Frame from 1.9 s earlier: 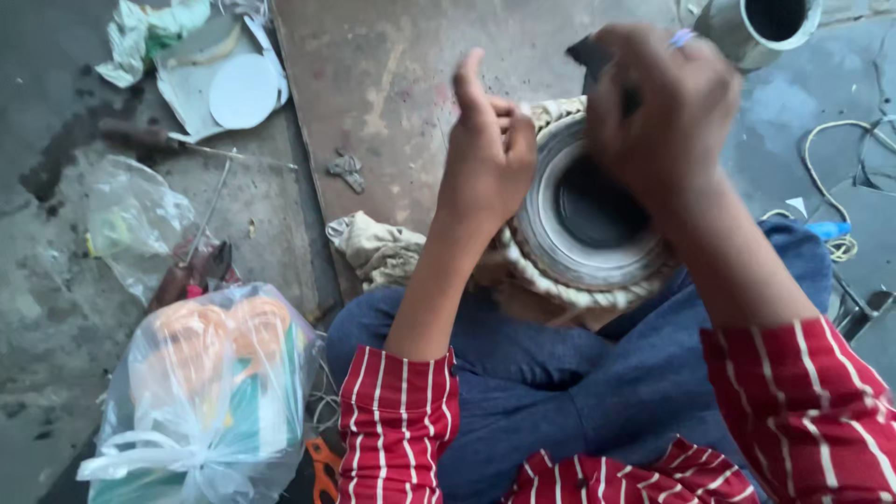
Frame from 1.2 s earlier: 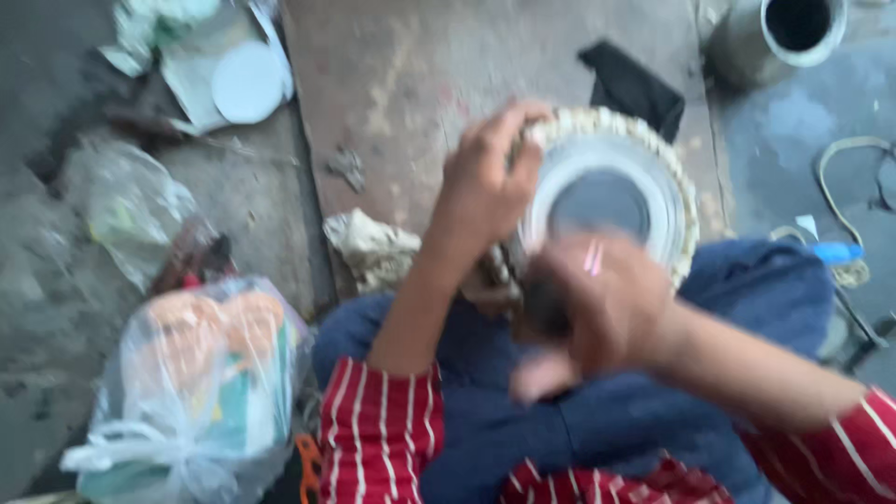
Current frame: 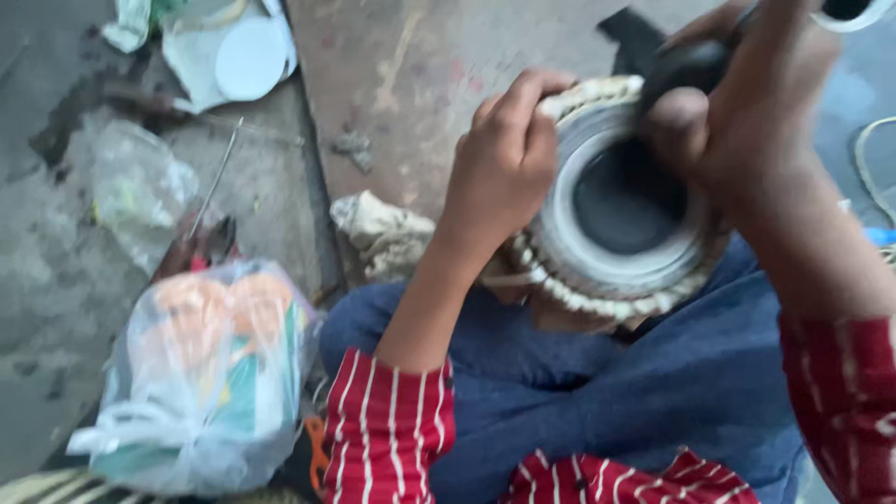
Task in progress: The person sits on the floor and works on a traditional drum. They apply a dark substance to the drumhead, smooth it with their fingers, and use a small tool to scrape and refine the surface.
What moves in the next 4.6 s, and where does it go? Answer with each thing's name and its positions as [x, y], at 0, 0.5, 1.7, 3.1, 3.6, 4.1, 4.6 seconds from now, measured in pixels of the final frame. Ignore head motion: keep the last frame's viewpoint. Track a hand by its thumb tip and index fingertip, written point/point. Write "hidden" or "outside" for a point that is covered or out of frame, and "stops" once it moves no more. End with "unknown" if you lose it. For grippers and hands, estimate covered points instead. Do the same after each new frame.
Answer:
tabla drum with woven rim: [616, 203] [600, 213] [602, 204] [614, 193] [614, 189] [602, 205] [605, 203]
smooth black polishing stone: [683, 81] [612, 204] [631, 181] hidden [585, 261] [658, 196] [442, 98]
left hand: [542, 110]/[565, 79] [529, 118]/[548, 87] [535, 129]/[556, 96] [546, 128]/[559, 108] [534, 114]/[547, 94] [616, 112]/[582, 98] [407, 46]/[433, 53]
right hand: [585, 328]/[607, 192] [580, 243]/[613, 146] [618, 196]/[650, 128] [608, 271]/[604, 227] [605, 247]/[598, 206] [688, 179]/[692, 105] [771, 282]/[851, 210]

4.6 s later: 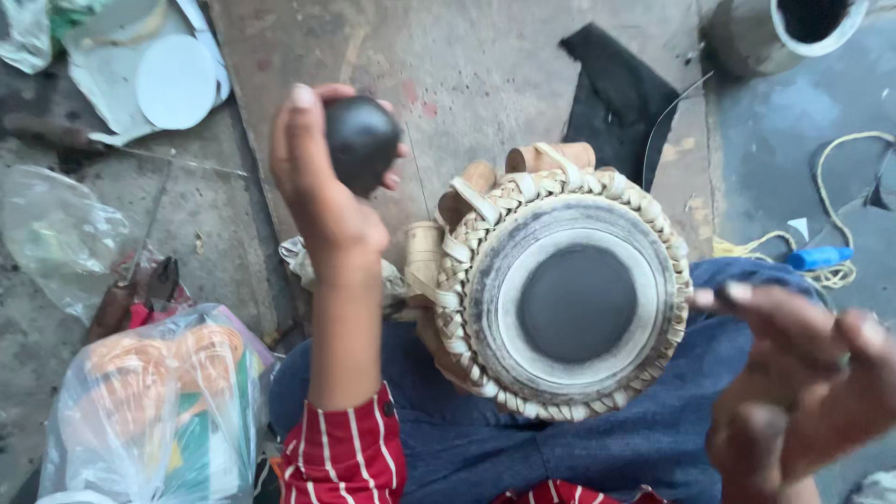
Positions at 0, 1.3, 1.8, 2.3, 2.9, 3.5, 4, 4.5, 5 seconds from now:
smooth black polishing stone: [358, 143] [385, 139] [387, 134] [386, 133] [401, 129] [387, 126] [380, 123] [383, 120] [389, 121]
left hand: [299, 83]/[344, 81] [340, 99]/[367, 107] [337, 92]/[366, 103] [336, 92]/[366, 103] [351, 87]/[379, 97] [340, 85]/[373, 95] [333, 82]/[362, 94] [331, 77]/[360, 88] [340, 77]/[367, 86]
right hand: [770, 405]/[875, 325] [688, 411]/[671, 396] [612, 446]/[606, 445] [609, 472]/[629, 351] outside/[586, 352] [593, 491]/[614, 322] [558, 482]/[629, 297] [530, 464]/[599, 289] [535, 419]/[591, 264]

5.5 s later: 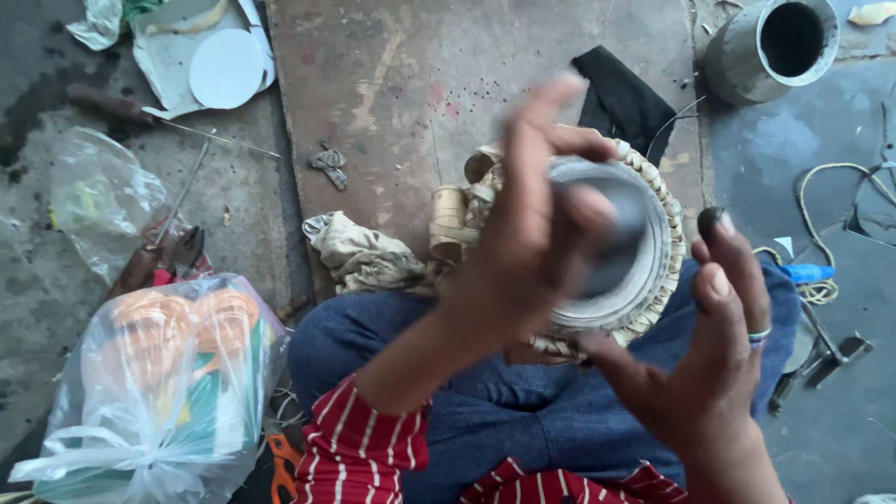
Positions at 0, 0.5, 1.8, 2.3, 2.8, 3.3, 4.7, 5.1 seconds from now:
tabla drum with woven rim: [581, 245] [567, 236] stops
smooth black polishing stone: [605, 235] [792, 316] [701, 393] [554, 286] [633, 123] [584, 210] [568, 240] [560, 234]
left hand: [569, 215]/[557, 90] [629, 313]/[605, 197] [668, 288]/[598, 151] [496, 151]/[533, 90] [513, 164]/[517, 119] [510, 167]/[509, 124] [516, 173]/[510, 132] [515, 169]/[507, 132]
right hand: [594, 336]/[705, 287] [836, 342]/[810, 290] [747, 364]/[715, 327] [542, 281]/[558, 263] [572, 169]/[579, 146] [580, 178]/[592, 144] [610, 174]/[615, 135] [587, 198]/[590, 162]

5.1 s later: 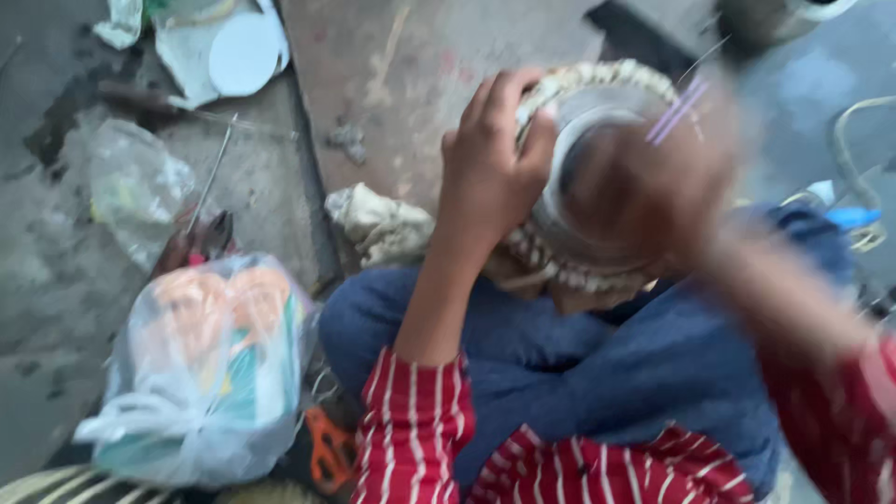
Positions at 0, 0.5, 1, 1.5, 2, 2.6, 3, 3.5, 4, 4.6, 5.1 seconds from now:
smooth black polishing stone: [595, 175] [653, 211] [633, 194] [639, 122] [635, 144] [631, 170] [641, 118] [690, 55] [674, 59] [655, 65] hidden
left hand: [546, 111]/[535, 75] [527, 107]/[517, 87] [546, 100]/[531, 53] [563, 111]/[537, 69] [553, 119]/[528, 77] [553, 113]/[528, 72] [550, 112]/[531, 66] [549, 106]/[518, 33] [537, 101]/[539, 58] [528, 105]/[533, 67] [526, 102]/[531, 62]
right hand: [623, 134]/[625, 94] [645, 183]/[631, 145] [625, 183]/[612, 153] [641, 79]/[631, 41] [582, 211]/[563, 180] [627, 131]/[615, 92] [618, 117]/[608, 73] [669, 60]/[674, 8] [600, 168]/[585, 126] [637, 75]/[637, 14] [587, 145]/[573, 94]

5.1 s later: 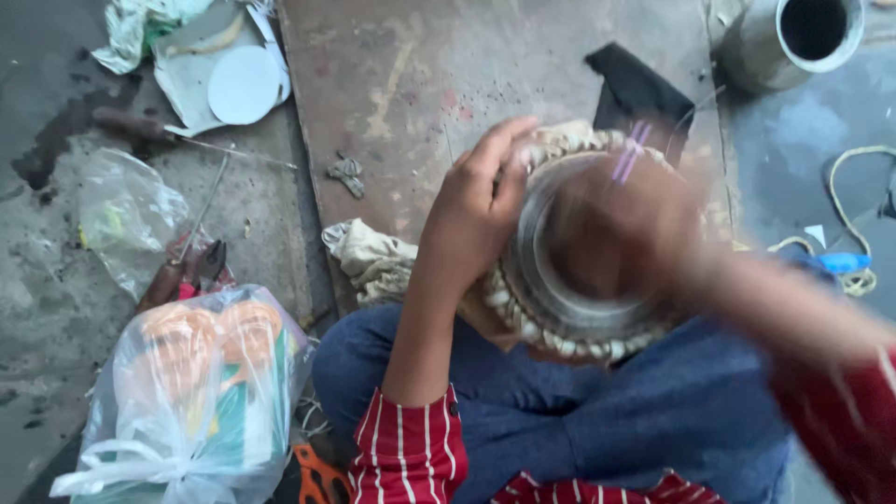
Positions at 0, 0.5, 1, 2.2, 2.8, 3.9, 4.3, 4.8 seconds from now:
tabla drum with woven rim: [594, 241] [598, 228] [595, 231] [591, 236] [591, 224] [559, 253] [558, 257] [554, 260]
smooth black polishing stone: hidden hidden hidden hidden [656, 412] [669, 351] [669, 351] hidden
black cloth holding dark paste: [640, 95] [640, 95] [640, 95] [640, 95] [640, 95] [640, 95] [722, 111] [670, 119]
left hand: [525, 155]/[531, 114] [515, 161]/[523, 123] [511, 151]/[517, 116] [523, 151]/[532, 120] [546, 206]/[529, 149] [669, 364]/[613, 247] [670, 368]/[629, 259] [674, 372]/[625, 266]
right hand: [587, 199]/[573, 150] [573, 294]/[547, 258] [579, 311]/[552, 279] [631, 147]/[634, 81] [614, 371]/[607, 346] [651, 144]/[680, 145] [647, 130]/[663, 113] [638, 129]/[646, 109]

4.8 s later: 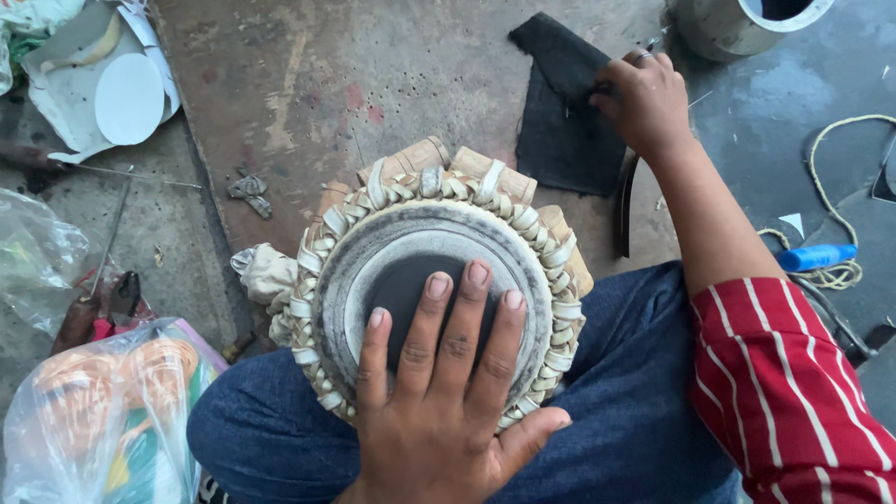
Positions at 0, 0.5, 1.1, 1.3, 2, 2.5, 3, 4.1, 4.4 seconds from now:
left hand: [564, 417]/[509, 297] [563, 416]/[511, 298] [561, 415]/[509, 298] [561, 411]/[511, 297] [561, 400]/[515, 292] [566, 406]/[520, 297] [569, 400]/[521, 290] [559, 392]/[515, 286] [559, 399]/[514, 293]
right hand: [589, 104]/[595, 81] [616, 80]/[618, 74] [626, 108]/[623, 70] [605, 131]/[615, 75] [613, 137]/[615, 85] [609, 143]/[610, 91] [614, 147]/[605, 93] [621, 136]/[608, 86] [624, 149]/[614, 83]

